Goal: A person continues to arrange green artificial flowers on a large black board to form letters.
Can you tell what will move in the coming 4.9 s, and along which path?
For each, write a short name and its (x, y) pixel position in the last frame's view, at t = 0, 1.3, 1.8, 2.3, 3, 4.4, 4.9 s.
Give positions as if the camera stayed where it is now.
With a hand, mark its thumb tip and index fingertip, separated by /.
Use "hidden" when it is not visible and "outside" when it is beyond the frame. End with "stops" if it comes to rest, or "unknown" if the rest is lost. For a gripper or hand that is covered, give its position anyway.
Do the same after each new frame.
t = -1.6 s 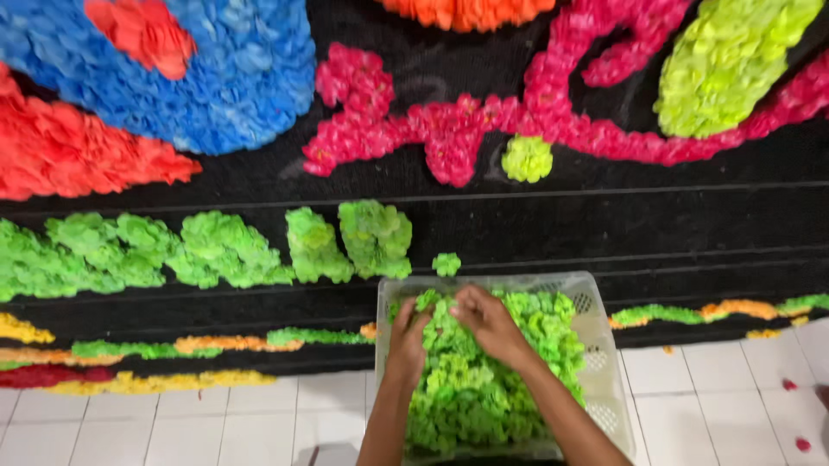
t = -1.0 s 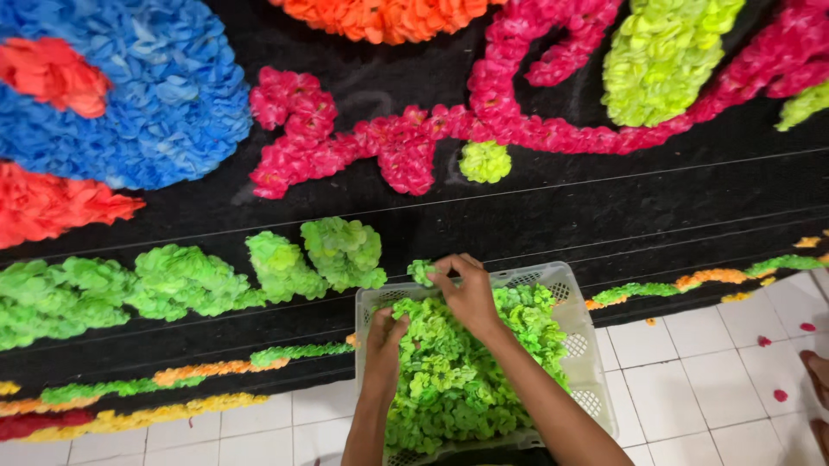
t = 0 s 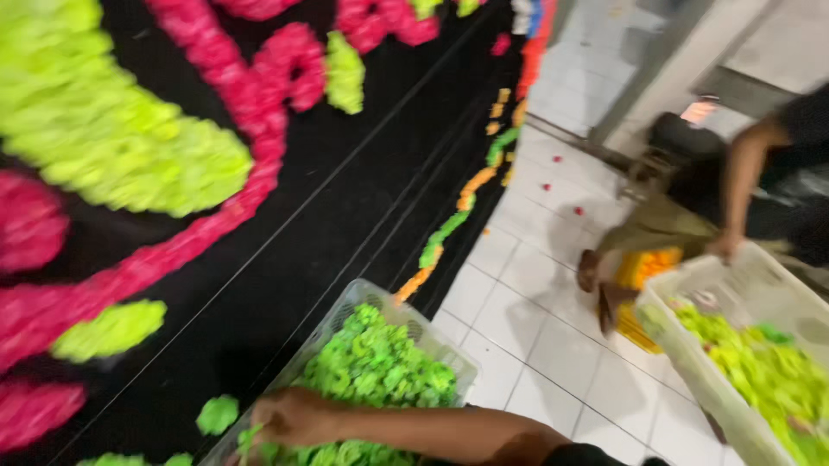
pale green artificial flower: hidden hidden outside (253, 446) (252, 429) (211, 387) (212, 388)
pale green artificial flower: hidden hidden hidden hidden hidden (260, 415) (251, 436)
left hand: (266, 425)/(263, 422) (278, 444)/(270, 446) (284, 438)/(291, 422) (268, 435)/(270, 425) (257, 432)/(265, 416) (263, 427)/(263, 418) (257, 441)/(260, 429)
right hand: (246, 448)/(246, 433) (291, 390)/(284, 377) (308, 355)/(306, 342) (268, 379)/(261, 378) (278, 415)/(282, 407) (246, 373)/(252, 372) (271, 393)/(265, 388)

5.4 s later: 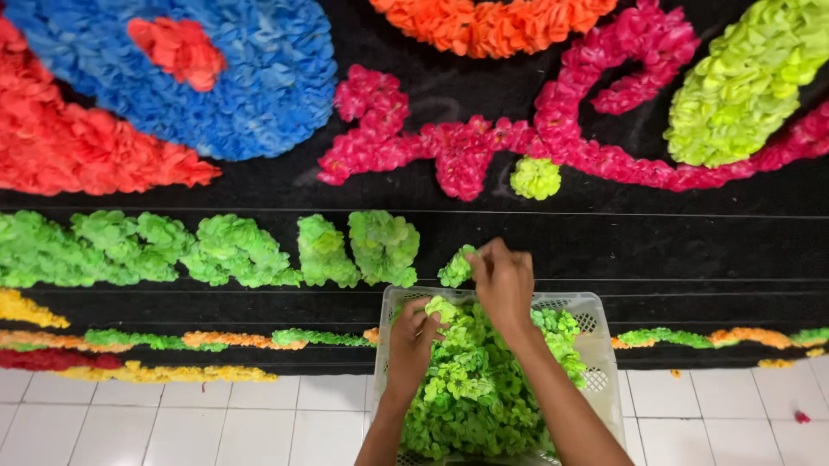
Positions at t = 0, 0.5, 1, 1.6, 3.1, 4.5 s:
pale green artificial flower: (440, 308) (473, 265) (479, 253) stops
left hand: (438, 321)/(433, 307) (485, 400)/(473, 348) (468, 364)/(466, 354) (440, 344)/(430, 316) (454, 345)/(453, 331) (445, 426)/(423, 370)
right hand: (469, 264)/(479, 273) (477, 278)/(474, 275) (483, 258)/(493, 261) (500, 355)/(506, 362) (485, 327)/(489, 321) (481, 383)/(477, 375)

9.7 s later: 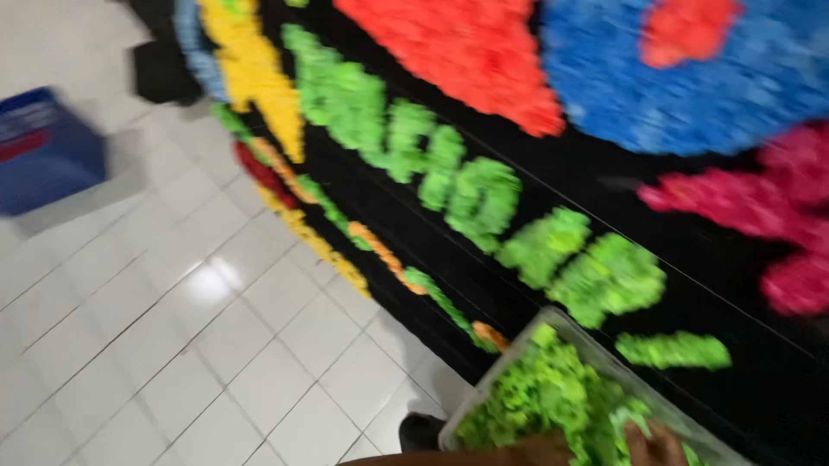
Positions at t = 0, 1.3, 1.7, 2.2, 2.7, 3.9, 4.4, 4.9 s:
green artificial flower: hidden (735, 358) (738, 350) (731, 347) (750, 345) stops
green artificial flower: hidden (628, 370) (626, 376) (645, 366) (682, 372) (681, 378) (706, 351) (705, 345)
green artificial flower: hidden (593, 389) (590, 393) (609, 352) (596, 381) (603, 361) (593, 365) (590, 411)

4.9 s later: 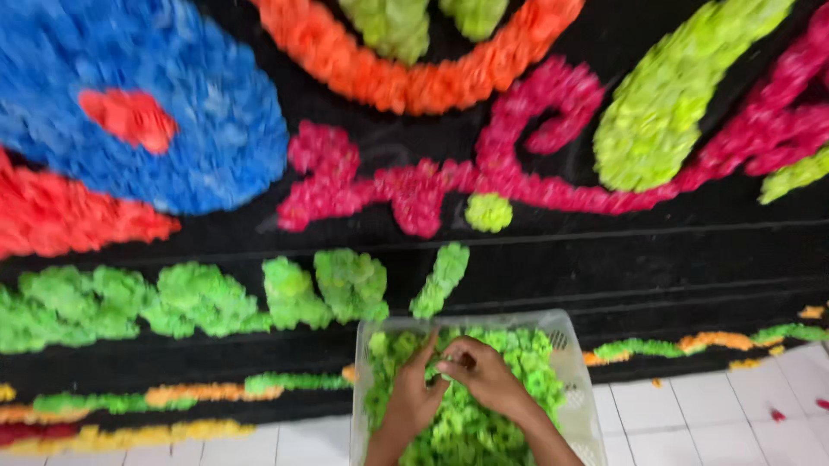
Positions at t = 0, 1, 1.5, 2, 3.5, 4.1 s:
green artificial flower: (440, 365) (470, 322) (460, 305) (458, 297) stops
green artificial flower: hidden (415, 395) (411, 389) (434, 341) (452, 352) (451, 347)
left hand: (450, 370)/(444, 331) (412, 389)/(426, 387) (436, 396)/(432, 387) (429, 355)/(431, 339) (451, 356)/(446, 356) (450, 359)/(446, 349)
right hand: (442, 361)/(449, 367) (475, 334)/(472, 324) (467, 307)/(464, 305) (456, 339)/(460, 352) (459, 305)/(463, 306) (460, 342)/(462, 347)

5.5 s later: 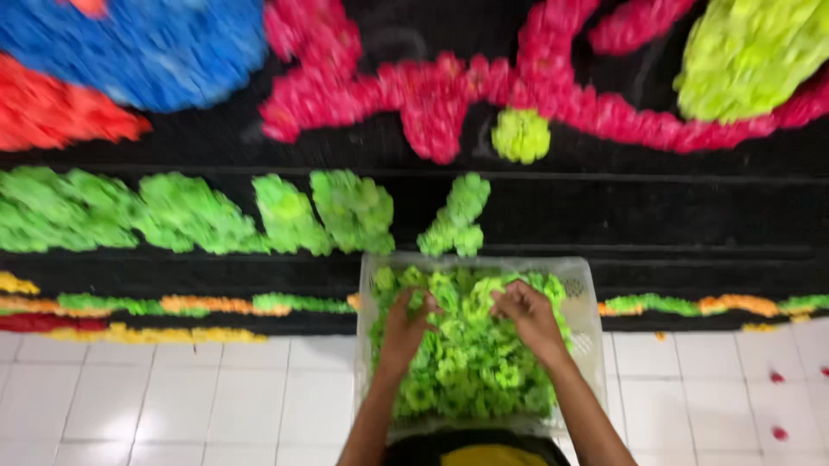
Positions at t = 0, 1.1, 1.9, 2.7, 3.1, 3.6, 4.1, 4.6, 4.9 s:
green artificial flower: (490, 298) (481, 276) (471, 231) (471, 231) hidden hidden hidden hidden hidden
green artificial flower: hidden hidden hidden (485, 293) (465, 238) (464, 238) (464, 238) hidden hidden
left hand: (436, 309)/(437, 308) (487, 381)/(494, 361) (421, 307)/(420, 294) (426, 305)/(427, 293) (447, 296)/(444, 288) (438, 276)/(438, 282) (422, 294)/(441, 274) (441, 281)/(438, 263) (437, 275)/(431, 250)
right hand: (495, 304)/(502, 318) (486, 289)/(484, 283) (481, 277)/(478, 274) (481, 303)/(485, 287) (474, 251)/(470, 245) (467, 246)/(472, 245) (475, 254)/(477, 248) (468, 216)/(474, 217) (447, 261)/(454, 270)

